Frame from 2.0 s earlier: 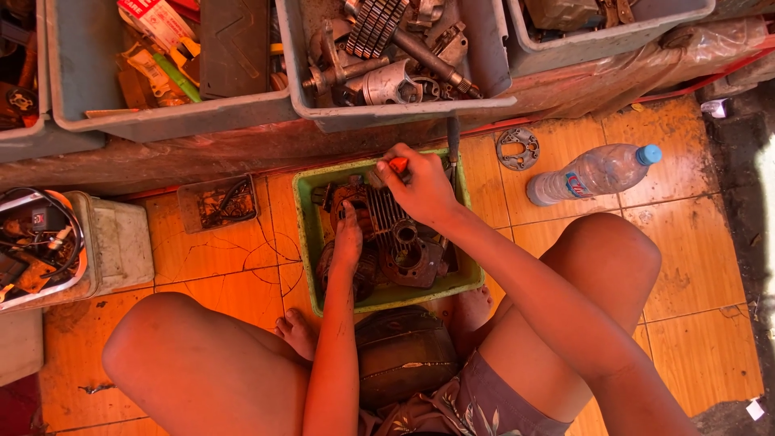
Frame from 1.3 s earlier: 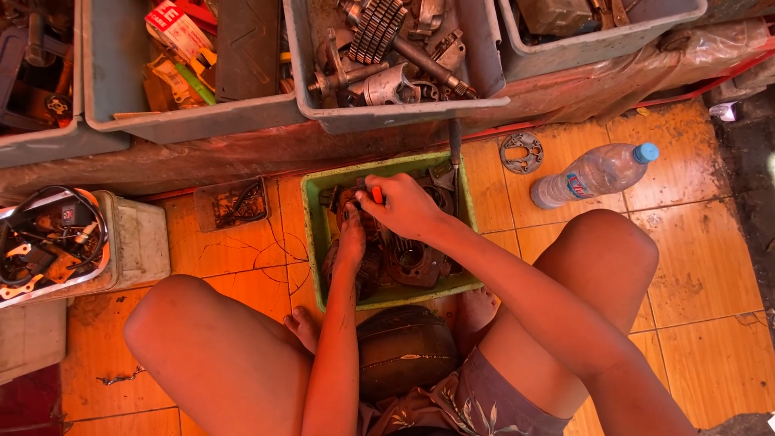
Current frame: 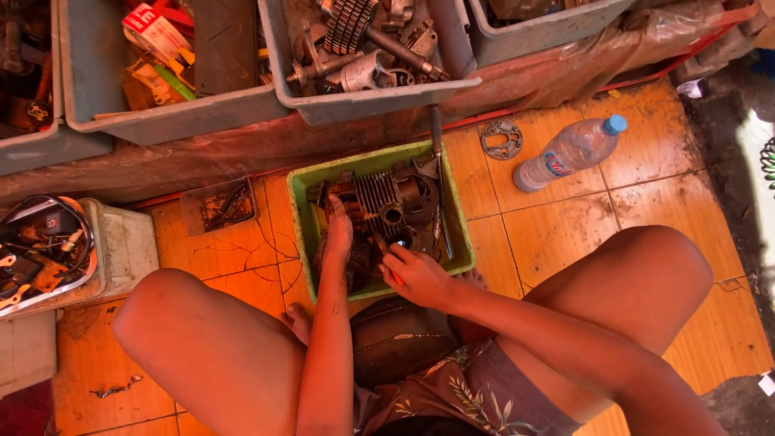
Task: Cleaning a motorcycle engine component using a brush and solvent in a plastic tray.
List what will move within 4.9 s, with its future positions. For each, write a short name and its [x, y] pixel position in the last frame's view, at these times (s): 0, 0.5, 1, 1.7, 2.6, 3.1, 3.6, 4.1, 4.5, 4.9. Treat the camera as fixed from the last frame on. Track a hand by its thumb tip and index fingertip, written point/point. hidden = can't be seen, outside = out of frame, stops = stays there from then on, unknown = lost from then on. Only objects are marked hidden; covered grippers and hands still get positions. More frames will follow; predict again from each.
small paintbrush with orange-tipped handle: [386, 256] [397, 259] [389, 249] [403, 258] [409, 241] [420, 244] [428, 218] [426, 221] [426, 213] [432, 205]
left hand: [331, 192]/[336, 199] [329, 194]/[335, 203] [326, 189]/[334, 200] [335, 180]/[338, 195] [369, 193]/[365, 203] [367, 192]/[363, 202] [368, 192]/[360, 200] stops
right hand: [384, 265]/[390, 269] [393, 264]/[402, 268] [396, 278]/[403, 280] [404, 271]/[413, 275] [410, 269]/[414, 266] [420, 257]/[425, 257] [428, 221]/[436, 230] [425, 224]/[428, 225] [425, 226]/[431, 230] [428, 213]/[434, 219]

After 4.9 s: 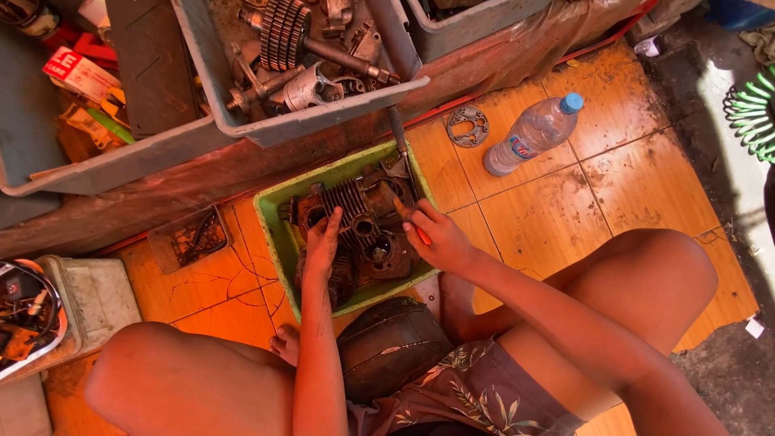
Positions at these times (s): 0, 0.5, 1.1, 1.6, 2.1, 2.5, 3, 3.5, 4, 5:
small paintbrush with orange-tipped handle: [406, 214] [399, 187] [390, 179] [396, 177] [397, 166] [415, 179] [411, 181] [403, 188] [396, 194] [396, 175]
right hand: [402, 223]/[410, 228] [401, 184]/[401, 193] [388, 171]/[397, 183] [396, 162]/[398, 172] [396, 148]/[402, 161] [418, 160]/[421, 177] [412, 165]/[412, 175] [400, 172]/[403, 181] [420, 151]/[402, 170] [398, 167]/[398, 170]

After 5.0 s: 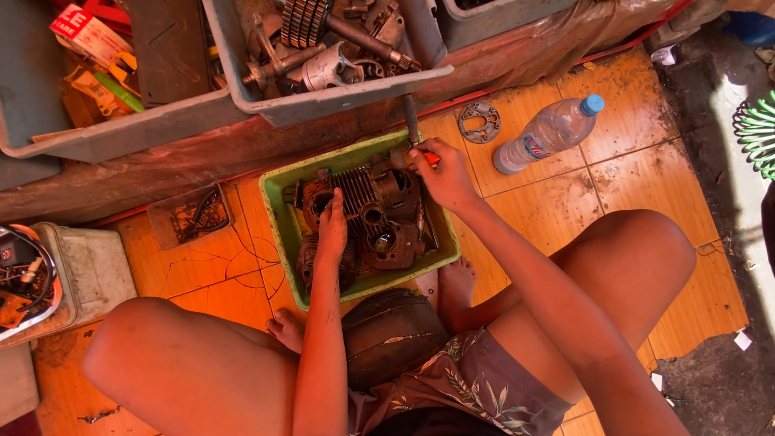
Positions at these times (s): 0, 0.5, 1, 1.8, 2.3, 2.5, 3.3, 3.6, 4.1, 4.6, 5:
small paintbrush with orange-tipped handle: [411, 159] [432, 161] [396, 185] [421, 239] [432, 217] [423, 210] [364, 212] [368, 216] [366, 202] [367, 202] [370, 212]
finned metal engine cylinder: [356, 199] [365, 199] [360, 196] [354, 193] [360, 208] stops
left hand: [338, 189]/[335, 194] [336, 189]/[339, 202] [383, 193]/[343, 202] [391, 214]/[362, 198] [385, 240]/[372, 214] [391, 241]/[376, 219] [346, 253]/[343, 258] [337, 242]/[343, 207] [343, 241]/[352, 238] [341, 242]/[351, 228] [341, 242]/[349, 236]
right hand: [414, 151]/[413, 154] [447, 133]/[440, 143] [387, 186]/[404, 201] [391, 193]/[408, 212] [400, 204]/[416, 211] [401, 197]/[404, 204] [366, 220]/[362, 209] [380, 230]/[369, 220] [363, 207]/[364, 207] [367, 207]/[363, 207] [368, 221]/[368, 224]

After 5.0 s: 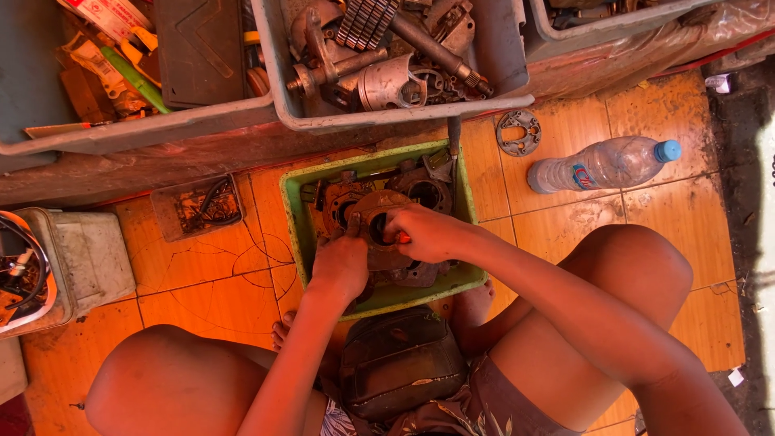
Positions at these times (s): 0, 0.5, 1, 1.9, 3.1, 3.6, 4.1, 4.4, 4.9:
small paintbrush with orange-tipped handle: [395, 234] [393, 240] [393, 233] [391, 222] [389, 228] [380, 202] [392, 189] [398, 185] [409, 194]
left hand: [356, 259]/[365, 250] [357, 255]/[363, 251] [360, 251]/[360, 263] [358, 251]/[358, 260] [344, 253]/[346, 252] [347, 264]/[342, 267] [417, 295]/[416, 253] [420, 288]/[416, 243] [410, 285]/[402, 240]
right hand: [393, 245]/[391, 245] [397, 252]/[389, 243] [392, 239]/[393, 239] [390, 224]/[371, 203] [383, 239]/[383, 242] [378, 209]/[375, 204] [382, 196]/[382, 188] [393, 177]/[405, 187] [405, 196]/[400, 186]

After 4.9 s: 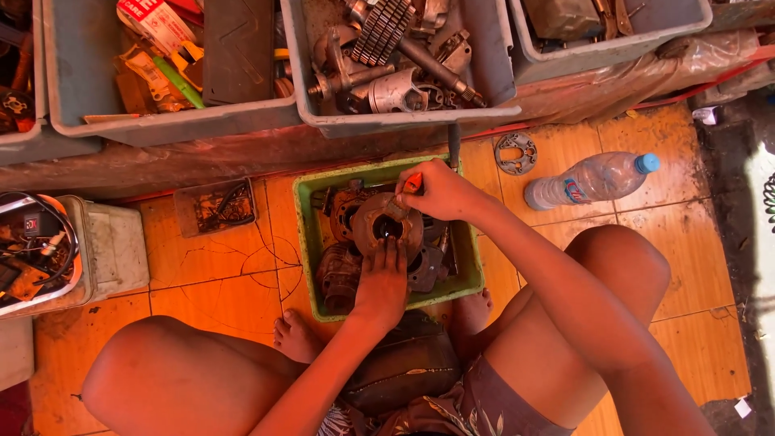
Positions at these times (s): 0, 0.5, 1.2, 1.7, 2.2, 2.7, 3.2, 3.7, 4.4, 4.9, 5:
small paintbrush with orange-tipped handle: [407, 194] [425, 205] [437, 252] [423, 277] [423, 264] [407, 278] [393, 274] [380, 255] [374, 206] [373, 218] [373, 221]
finned metal engine cylinder: [387, 228] [392, 229] [393, 230] [394, 233] [396, 241] [399, 240] [396, 236] [389, 229] [395, 234] stops
left hand: [408, 286]/[401, 242] [404, 285]/[398, 241] [397, 274]/[391, 237] [382, 267]/[385, 230] [365, 254]/[372, 227] [357, 246]/[366, 226] [354, 255]/[358, 229] [345, 260]/[346, 237] [337, 262]/[337, 246] [335, 271]/[335, 261] [334, 272]/[333, 265]
right hand: [403, 194]/[399, 187] [415, 202]/[426, 212] [438, 254]/[436, 253] [429, 285]/[419, 282] [422, 261]/[412, 255] [411, 281]/[402, 277] [396, 276]/[385, 275] [378, 259]/[374, 259] [370, 205]/[361, 192] [370, 217]/[365, 206] [369, 225]/[361, 217]

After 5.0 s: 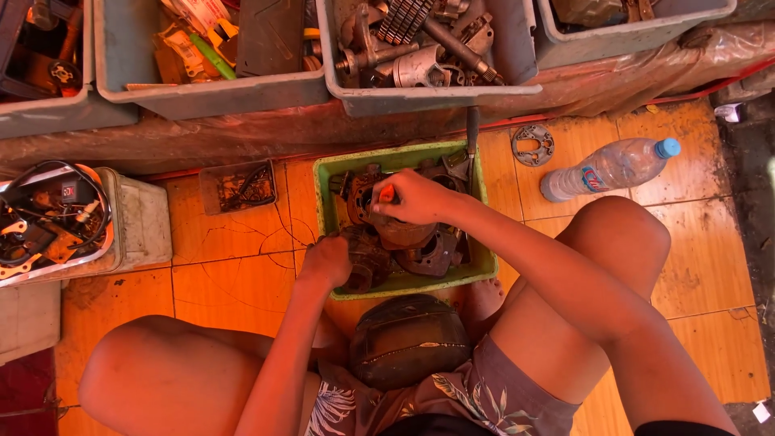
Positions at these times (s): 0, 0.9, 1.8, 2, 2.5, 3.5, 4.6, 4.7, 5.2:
small paintbrush with orange-tipped handle: [381, 203] [391, 213] [391, 185] [395, 180] [406, 172] [434, 197] [436, 253] [436, 257] [432, 279]
left hand: [342, 256]/[342, 251] [343, 258]/[346, 253] [386, 243]/[369, 224] [387, 246]/[369, 223] [386, 245]/[369, 222] [410, 267]/[406, 228] [401, 255]/[405, 227] stops
right hand: [377, 206]/[370, 199] [382, 216]/[381, 218] [388, 189]/[384, 174] [390, 186]/[389, 170] [401, 177]/[398, 167] [434, 201]/[433, 193] [439, 258]/[430, 253] [444, 262]/[433, 259] [443, 292]/[437, 290]

